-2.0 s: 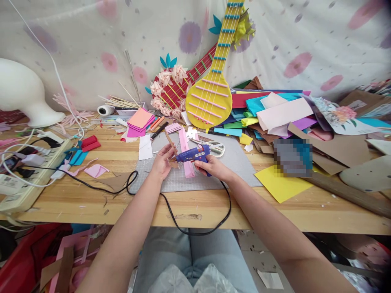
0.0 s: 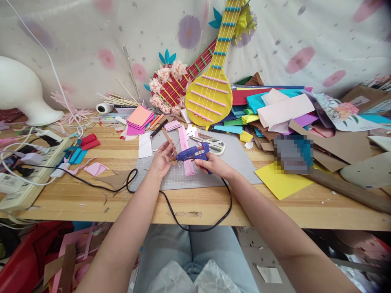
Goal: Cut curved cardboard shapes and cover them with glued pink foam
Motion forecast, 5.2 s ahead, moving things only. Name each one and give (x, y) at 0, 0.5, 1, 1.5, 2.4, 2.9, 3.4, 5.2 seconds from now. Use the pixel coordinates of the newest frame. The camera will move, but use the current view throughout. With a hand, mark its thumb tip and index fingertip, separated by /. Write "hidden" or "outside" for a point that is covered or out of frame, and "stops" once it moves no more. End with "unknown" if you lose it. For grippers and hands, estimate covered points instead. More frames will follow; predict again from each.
blue hot glue gun: (194, 152) (194, 152) (194, 152) (195, 152) (198, 150) (201, 150) (198, 152) (204, 144)
curved brown cardboard piece: (172, 146) (170, 149) (170, 148) (170, 149) (172, 151) (173, 153) (173, 154) (177, 158)
left hand: (174, 145)/(171, 141) (169, 142)/(165, 139) (168, 142)/(165, 139) (167, 142)/(165, 139) (170, 143)/(169, 140) (172, 146)/(175, 144) (175, 146)/(177, 144) (179, 150)/(179, 150)
right hand: (193, 160)/(201, 166) (193, 160)/(202, 166) (194, 159)/(202, 165) (193, 159)/(203, 165) (195, 157)/(204, 162) (199, 157)/(201, 161) (194, 160)/(201, 162) (200, 152)/(205, 155)

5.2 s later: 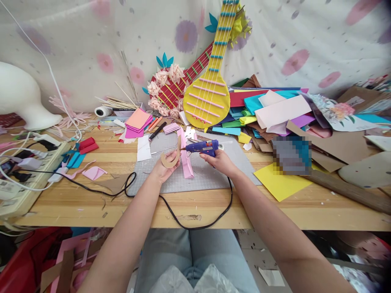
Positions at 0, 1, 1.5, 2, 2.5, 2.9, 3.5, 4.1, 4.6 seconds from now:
blue hot glue gun: (203, 146) (208, 143) (203, 149) (198, 153) (194, 156) (195, 153) (202, 144) (208, 144) (209, 144)
left hand: (178, 153)/(178, 152) (183, 155)/(182, 156) (181, 154)/(181, 154) (179, 153)/(179, 153) (181, 153)/(180, 153) (185, 158)/(182, 154) stops
right hand: (199, 154)/(204, 157) (204, 149)/(208, 154) (200, 155)/(203, 157) (196, 162)/(198, 162) (193, 164)/(191, 161) (193, 161)/(194, 160) (198, 153)/(203, 159) (203, 149)/(207, 153) (204, 150)/(208, 154)

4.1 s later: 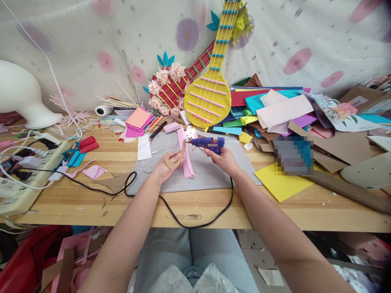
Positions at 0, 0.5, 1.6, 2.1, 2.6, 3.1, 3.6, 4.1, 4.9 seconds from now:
blue hot glue gun: (208, 143) (209, 144) (204, 148) (219, 144) (235, 141) stops
curved brown cardboard piece: (179, 160) (180, 161) (178, 160) (171, 155) (167, 154) (165, 154) (165, 156) (173, 159) (168, 157)
pink foam sheet: (186, 155) (186, 155) (186, 155) (186, 155) (186, 155) (184, 153) (182, 156) (185, 145) (178, 151)
left hand: (184, 155)/(184, 153) (184, 155)/(185, 154) (182, 153)/(182, 154) (173, 149)/(175, 148) (167, 146)/(168, 144) (163, 145)/(164, 143) (164, 145)/(166, 138) (174, 149)/(177, 143) (169, 147)/(171, 142)

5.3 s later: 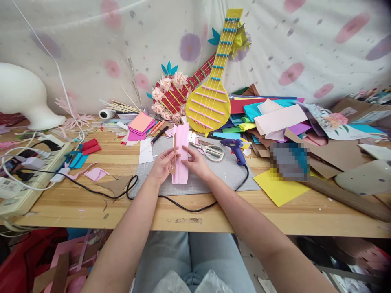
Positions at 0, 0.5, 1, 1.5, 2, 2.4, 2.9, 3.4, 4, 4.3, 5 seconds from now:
pink foam sheet: (181, 154) (179, 162) (181, 161) (182, 160) (182, 160) (182, 160) (183, 160) (181, 157) (181, 156) (182, 156) (178, 152)
left hand: (175, 153)/(177, 148) (181, 156)/(180, 151) (177, 162)/(177, 156) (177, 165)/(177, 161) (176, 166)/(178, 160) (177, 167)/(179, 161) (176, 166)/(179, 160) (168, 161)/(167, 156) (167, 162)/(165, 163) (167, 162)/(165, 163) (165, 158)/(164, 160)
right hand: (182, 161)/(181, 146) (184, 167)/(184, 162) (186, 169)/(186, 162) (187, 169)/(191, 160) (188, 169)/(192, 161) (188, 169)/(192, 162) (188, 166)/(187, 161) (170, 180)/(171, 164) (171, 181)/(172, 164) (171, 181)/(172, 163) (173, 174)/(176, 156)

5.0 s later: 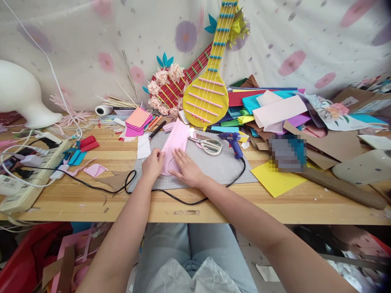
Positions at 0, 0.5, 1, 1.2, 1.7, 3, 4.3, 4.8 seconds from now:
pink foam sheet: (175, 146) (176, 142) (175, 138) (171, 138) (165, 134) (155, 134) (148, 139) (151, 140)
white-handled scissors: (206, 145) (206, 145) (206, 145) (206, 145) (206, 145) (206, 145) (194, 154) (192, 154)
left hand: (163, 153)/(162, 155) (169, 149)/(167, 151) (175, 154)/(173, 153) (173, 152)/(172, 151) (174, 150)/(171, 149) (172, 153)/(167, 148) (163, 148)/(159, 143) (166, 149)/(163, 144)
right hand: (171, 169)/(173, 151) (177, 163)/(186, 143) (179, 159)/(183, 146) (177, 163)/(181, 150) (179, 156)/(186, 158) (189, 146)/(190, 153) (189, 160)/(196, 162) (185, 158)/(190, 162)

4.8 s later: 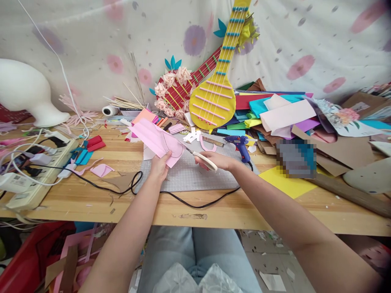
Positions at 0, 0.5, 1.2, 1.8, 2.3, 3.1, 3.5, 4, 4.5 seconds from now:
pink foam sheet: (158, 141) (159, 142) (160, 143) (157, 135) (175, 131) (194, 140) (197, 141) (197, 142) (195, 139)
white-handled scissors: (200, 156) (201, 157) (201, 158) (206, 160) (212, 161) (211, 165) stops
left hand: (173, 151)/(169, 146) (174, 151)/(169, 145) (174, 152)/(169, 146) (176, 151)/(170, 147) (178, 152)/(176, 150) stops
right hand: (193, 160)/(197, 165) (194, 160)/(200, 165) (195, 163)/(200, 165) (200, 167)/(208, 169) (209, 167)/(217, 170) (208, 172)/(217, 173) (207, 172)/(216, 173) (207, 173)/(217, 172) (208, 173)/(217, 170)

